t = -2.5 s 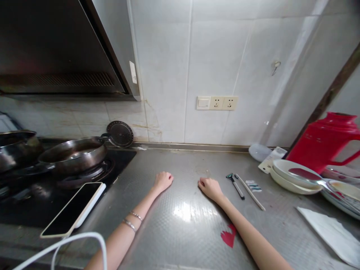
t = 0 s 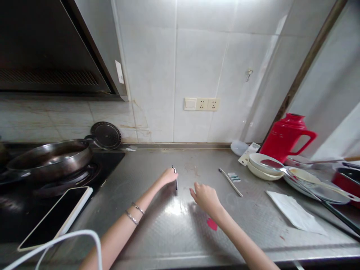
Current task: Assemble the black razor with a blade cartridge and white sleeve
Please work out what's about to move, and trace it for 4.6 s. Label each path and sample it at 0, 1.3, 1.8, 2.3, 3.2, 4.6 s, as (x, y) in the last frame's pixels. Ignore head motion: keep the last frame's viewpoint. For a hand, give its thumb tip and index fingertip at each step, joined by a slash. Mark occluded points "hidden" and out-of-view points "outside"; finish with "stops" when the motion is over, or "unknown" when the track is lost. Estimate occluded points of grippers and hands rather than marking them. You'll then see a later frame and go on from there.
white toothbrush: (231, 182) (229, 181) (186, 180) (181, 180) stops
left hand: (176, 175)/(175, 178) (170, 178)/(166, 184) (173, 178)/(169, 179) (173, 179)/(170, 179) (175, 171)/(173, 176) (197, 184)/(195, 174)
right hand: (192, 189)/(197, 191) (229, 184)/(232, 188) (186, 183)/(188, 185) (181, 182)/(183, 185) (241, 182)/(231, 171) unknown

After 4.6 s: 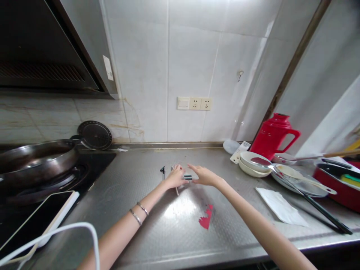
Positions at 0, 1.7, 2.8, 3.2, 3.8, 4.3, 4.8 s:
black and silver razor handle: (164, 176) (164, 176) (164, 176) (164, 177) (158, 168) stops
small dark razor cartridge: (163, 169) (163, 169) (163, 169) (163, 168) (160, 159) (160, 160) (194, 153)
left hand: (189, 184)/(188, 174) (157, 172)/(157, 177) (156, 170)/(153, 175) (166, 174)/(163, 176) (160, 162)/(162, 164) (160, 160)/(163, 166) (161, 161)/(162, 167)

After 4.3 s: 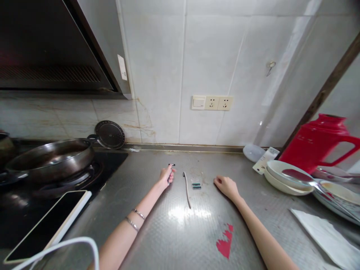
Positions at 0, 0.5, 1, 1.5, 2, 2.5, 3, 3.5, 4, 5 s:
black and silver razor handle: (170, 174) (171, 174) (170, 169) (173, 166) (173, 165) (175, 163) stops
white toothbrush: (187, 190) (187, 190) (187, 190) (187, 190) (188, 188) (195, 155) (189, 160) (193, 156) stops
small dark razor cartridge: (172, 165) (213, 161) (213, 161) (213, 161) (213, 161) hidden hidden hidden hidden hidden
left hand: (172, 164)/(175, 171) (173, 165)/(174, 172) (173, 163)/(176, 164) (179, 166)/(175, 164) (179, 166)/(177, 163) (179, 165)/(180, 164) stops
right hand: (216, 180)/(219, 185) (216, 180)/(219, 186) (216, 180)/(219, 186) (191, 184)/(194, 189) (188, 186)/(189, 188) (200, 157)/(195, 154) (196, 161)/(191, 156) stops

